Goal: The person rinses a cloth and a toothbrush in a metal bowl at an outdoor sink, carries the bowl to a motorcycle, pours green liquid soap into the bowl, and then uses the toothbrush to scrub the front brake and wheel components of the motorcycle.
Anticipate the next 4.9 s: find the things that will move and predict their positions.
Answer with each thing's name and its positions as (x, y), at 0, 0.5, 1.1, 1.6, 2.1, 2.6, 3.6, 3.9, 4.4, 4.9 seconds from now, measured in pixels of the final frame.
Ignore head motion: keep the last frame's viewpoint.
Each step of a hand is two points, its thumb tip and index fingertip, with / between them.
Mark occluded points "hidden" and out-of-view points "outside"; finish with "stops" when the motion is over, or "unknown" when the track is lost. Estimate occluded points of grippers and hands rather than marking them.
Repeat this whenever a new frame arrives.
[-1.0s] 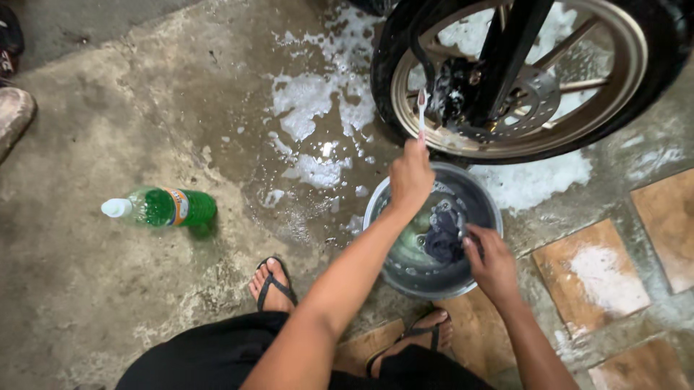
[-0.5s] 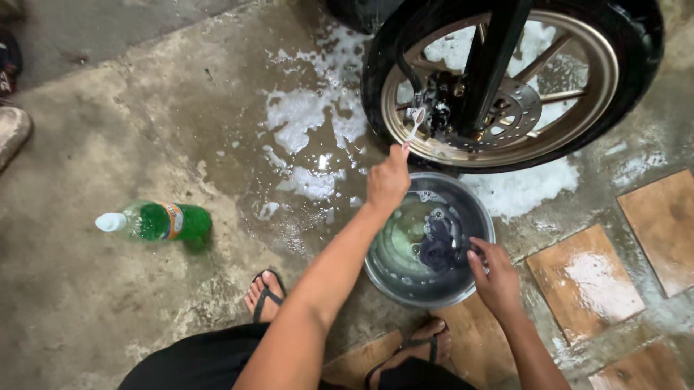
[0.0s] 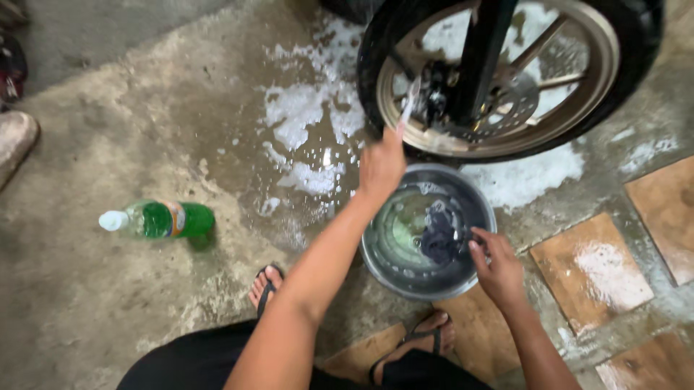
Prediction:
white and pink toothbrush: (407, 113) (441, 135) (441, 105) (439, 107) (427, 138) (399, 141) (429, 142) (439, 126) (429, 146) (424, 147)
left hand: (401, 137)/(394, 141) (437, 149)/(428, 155) (442, 116)/(426, 138) (438, 132)/(427, 138) (424, 149)/(408, 158) (392, 145)/(387, 146) (419, 152)/(419, 154) (428, 138)/(427, 134) (420, 151)/(420, 150) (416, 155)/(417, 154)
right hand: (472, 242)/(477, 228) (471, 229)/(476, 215) (469, 217)/(473, 203) (470, 215)/(474, 200) (472, 215)/(477, 201) (475, 223)/(477, 208) (481, 235)/(486, 221) (487, 232)/(491, 218) stops

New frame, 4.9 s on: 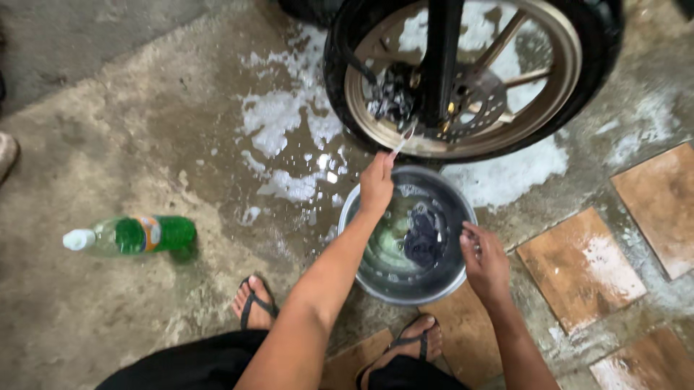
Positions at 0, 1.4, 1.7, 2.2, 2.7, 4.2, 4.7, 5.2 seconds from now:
white and pink toothbrush: (398, 147) (400, 109) (401, 104) (396, 115) (395, 111) (390, 233) (387, 232) (385, 232)
dark cloth: (422, 236) (422, 236) (422, 236) (422, 236) (422, 236) (408, 251) (410, 260) (436, 231)
left hand: (390, 156)/(391, 155) (389, 126)/(391, 122) (392, 118)/(392, 120) (387, 127)/(386, 125) (383, 127)/(384, 126) (385, 223)/(382, 221) (378, 217)/(378, 218) (372, 226)/(373, 225)
right hand: (464, 236)/(468, 221) (461, 232)/(463, 218) (459, 232)/(462, 217) (457, 236)/(461, 221) (453, 234)/(455, 220) (405, 279)/(406, 247) (399, 273)/(414, 254) (408, 248)/(422, 214)

